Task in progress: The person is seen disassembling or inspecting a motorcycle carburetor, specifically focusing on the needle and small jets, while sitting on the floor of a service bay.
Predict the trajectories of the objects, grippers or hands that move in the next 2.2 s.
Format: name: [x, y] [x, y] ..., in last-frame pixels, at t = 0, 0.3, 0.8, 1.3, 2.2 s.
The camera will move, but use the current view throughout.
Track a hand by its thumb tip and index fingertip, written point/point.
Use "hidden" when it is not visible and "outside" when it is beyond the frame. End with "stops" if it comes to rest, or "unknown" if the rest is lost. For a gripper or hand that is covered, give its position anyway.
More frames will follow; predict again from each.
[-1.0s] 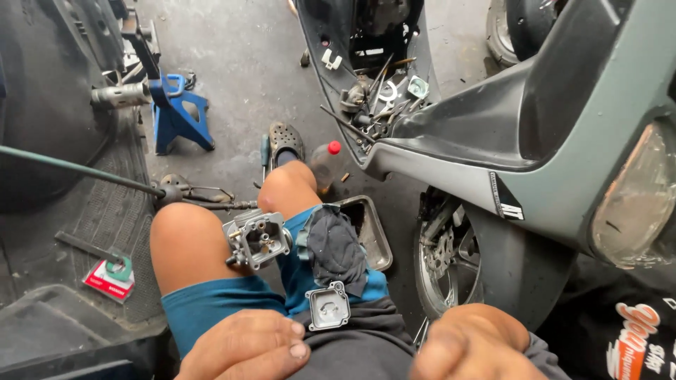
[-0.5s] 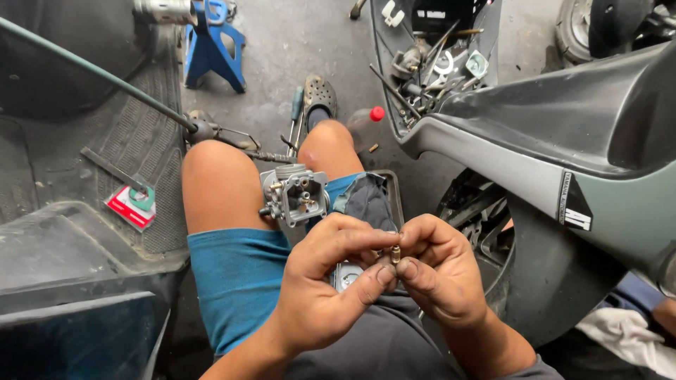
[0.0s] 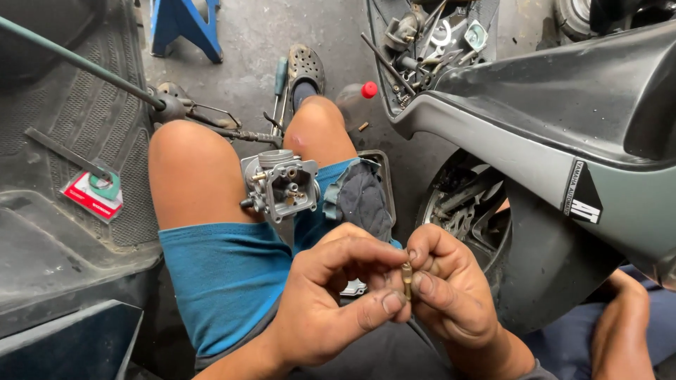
small brass carburetor jet: [407, 279] [402, 282] [401, 274] [408, 299] [407, 305]
left hand: [397, 295]/[401, 258] [392, 284]/[398, 266] [393, 278]/[396, 266] [401, 292]/[396, 288] [396, 297]/[390, 291]
right hand: [420, 280]/[416, 265] [410, 284]/[414, 261] [406, 279]/[411, 259] [413, 295]/[412, 281] [416, 300]/[406, 283]

